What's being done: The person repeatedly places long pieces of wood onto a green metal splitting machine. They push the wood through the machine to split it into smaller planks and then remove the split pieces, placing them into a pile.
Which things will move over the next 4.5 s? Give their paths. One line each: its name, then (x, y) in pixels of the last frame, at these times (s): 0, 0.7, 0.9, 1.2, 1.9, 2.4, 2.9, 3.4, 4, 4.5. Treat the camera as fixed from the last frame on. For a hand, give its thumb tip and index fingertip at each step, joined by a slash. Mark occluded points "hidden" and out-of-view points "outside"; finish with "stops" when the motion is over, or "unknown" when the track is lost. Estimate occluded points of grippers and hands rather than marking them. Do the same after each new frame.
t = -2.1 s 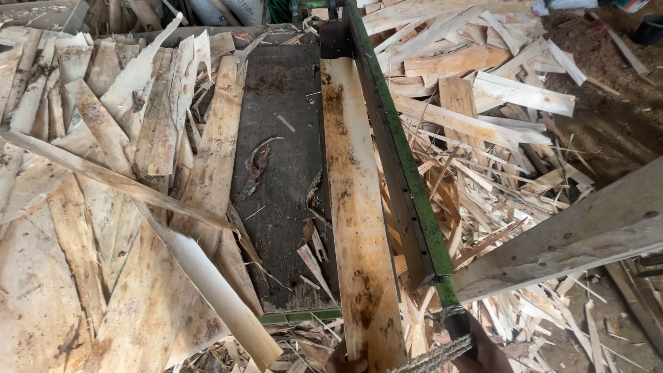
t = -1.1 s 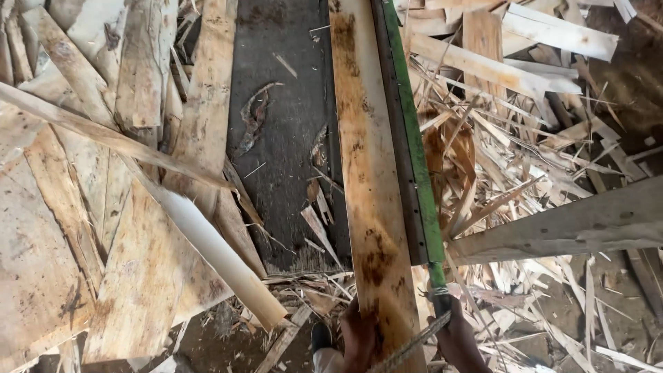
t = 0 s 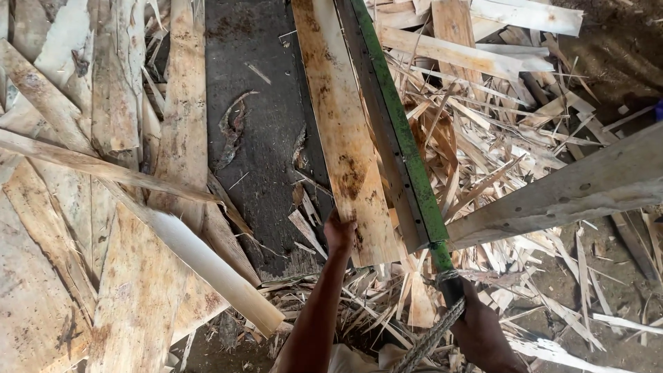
green cutter blade lever: (398, 124) (409, 139) (411, 141) (417, 147) (409, 138) (401, 133) (391, 121) (389, 123) (376, 115) (391, 117)
brown-stained rectangular veneer sheet: (341, 119) (324, 168) (325, 167) (329, 159) (342, 161) (339, 148) (342, 109) (341, 113) (327, 99) (330, 103)
left hand: (353, 223)/(345, 205) (346, 293)/(342, 278) (351, 293)/(348, 284) (358, 289)/(349, 268) (354, 294)/(352, 281) (360, 275)/(350, 250) (355, 211)/(345, 192) (352, 204)/(347, 196) (346, 198)/(342, 197) (340, 208)/(335, 204)
right hand: (442, 308)/(455, 282) (445, 309)/(459, 288) (449, 315)/(457, 294) (450, 323)/(462, 295) (446, 322)/(456, 294) (446, 317)/(458, 287) (441, 302)/(448, 278) (431, 296)/(442, 277) (424, 285)/(433, 270) (436, 294)/(445, 276)

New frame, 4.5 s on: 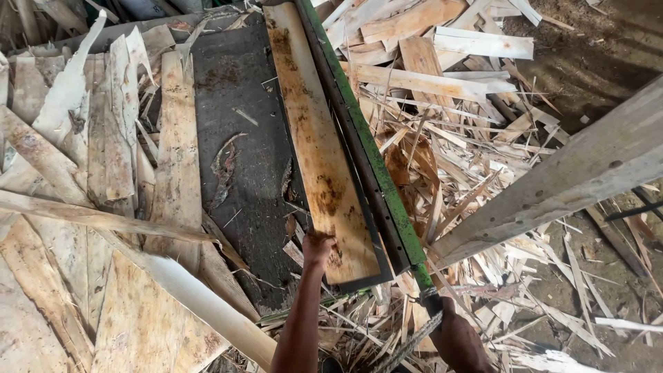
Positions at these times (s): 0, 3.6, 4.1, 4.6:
brown-stained rectangular veneer sheet: (317, 143) outside outside outside
left hand: (335, 243)/(330, 240) outside outside outside

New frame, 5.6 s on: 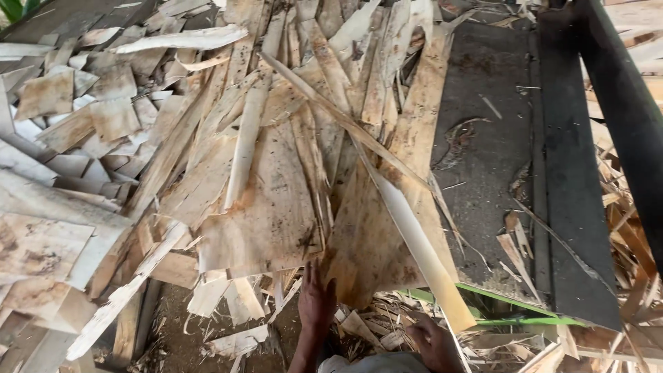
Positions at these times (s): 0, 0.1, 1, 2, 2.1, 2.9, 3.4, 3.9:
tapered knotty veneer sheet: (399, 181) (397, 167) (402, 185) (392, 186) (391, 181) (387, 193) (384, 193) (427, 197)
curled pale veneer strip: (390, 195) (390, 195) (367, 158) (368, 200) (370, 199) hidden hidden hidden
long thin veneer strip: (347, 122) (347, 122) (395, 66) (384, 115) (381, 115) hidden hidden hidden
left hand: (332, 278)/(314, 257) (325, 272)/(308, 254) (344, 284)/(339, 270) (336, 284)/(334, 265) (336, 284)/(332, 265) (340, 282)/(332, 262) (346, 290)/(343, 274) (382, 298)/(365, 274)
right hand: (407, 334)/(408, 324) (425, 324)/(433, 305) (414, 304)/(418, 285) (397, 322)/(402, 306) (401, 323)/(406, 306) (660, 289)/(646, 297) (415, 272)/(407, 267) (445, 260)/(447, 262)

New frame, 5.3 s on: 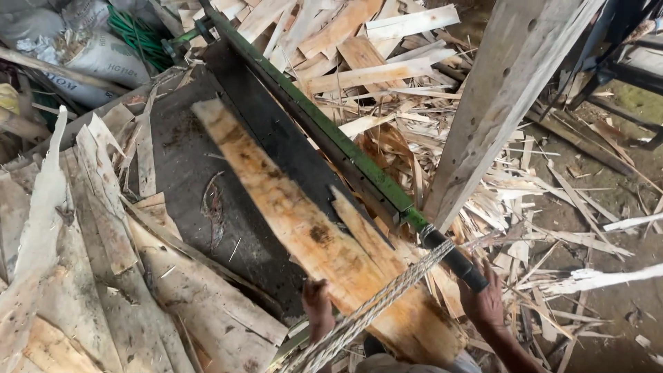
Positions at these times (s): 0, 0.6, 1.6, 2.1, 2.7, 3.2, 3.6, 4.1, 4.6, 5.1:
green cutter blade lever: (331, 137) (342, 134) (356, 131) (352, 131) (349, 143) (349, 138) (352, 136) (350, 141) (350, 152) (349, 151)
tapered knotty veneer sheet: (321, 236) (333, 216) (354, 191) (351, 188) (343, 190) (303, 212) (264, 268) (250, 228) (231, 230) (218, 220)
left hand: (325, 278)/(319, 275) (339, 266)/(327, 258) (357, 231)/(342, 223) (354, 229)/(342, 220) (347, 231)/(342, 221) (305, 254)/(300, 250) (262, 356)/(256, 350) (268, 277)/(266, 280) (268, 239)/(273, 241) (251, 228)/(247, 228)
right hand: (457, 277)/(464, 258) (451, 263)/(448, 260) (469, 265)/(460, 232) (469, 270)/(463, 234) (452, 276)/(449, 257) (452, 275)/(449, 247) (457, 281)/(453, 250) (458, 278)/(452, 251) (443, 283)/(446, 254) (441, 287)/(447, 251)

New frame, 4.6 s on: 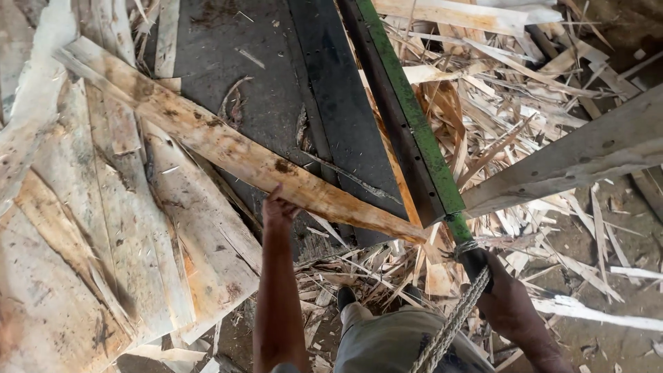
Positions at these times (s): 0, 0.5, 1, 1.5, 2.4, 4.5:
green cutter blade lever: (412, 112) (415, 111) (406, 111) (395, 119) (399, 95) (409, 94)
tapered knotty veneer sheet: (243, 161) (232, 146) (240, 212) (236, 214) (335, 192) (158, 343)
left hand: (283, 182)/(287, 185) (268, 166)/(263, 164) (322, 198)/(321, 198) (322, 195)/(317, 199) (328, 259)/(317, 240) unknown
right hand: (469, 285)/(480, 255) (468, 289)/(484, 253) (473, 277)/(474, 254) (457, 268)/(462, 252) (483, 284)/(490, 260) (236, 305)/(247, 286)

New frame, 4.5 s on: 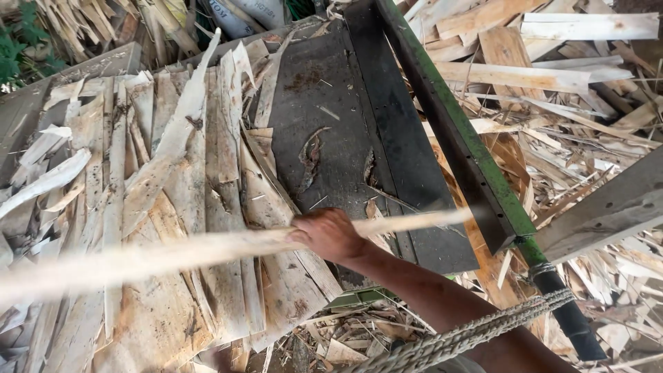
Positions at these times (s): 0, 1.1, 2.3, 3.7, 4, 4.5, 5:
green cutter blade lever: (466, 135) (466, 135) (443, 148) (447, 130) (443, 133) (446, 130) (443, 137)
tapered knotty veneer sheet: (238, 247) (405, 184) (396, 151) (366, 182) (363, 179) (390, 176) (393, 153)
right hand: (289, 237)/(298, 229) (532, 309)/(521, 307) (470, 284)/(483, 250) (479, 275)/(494, 241) (479, 275)/(491, 240) (479, 278)/(489, 237) (476, 283)/(485, 243)

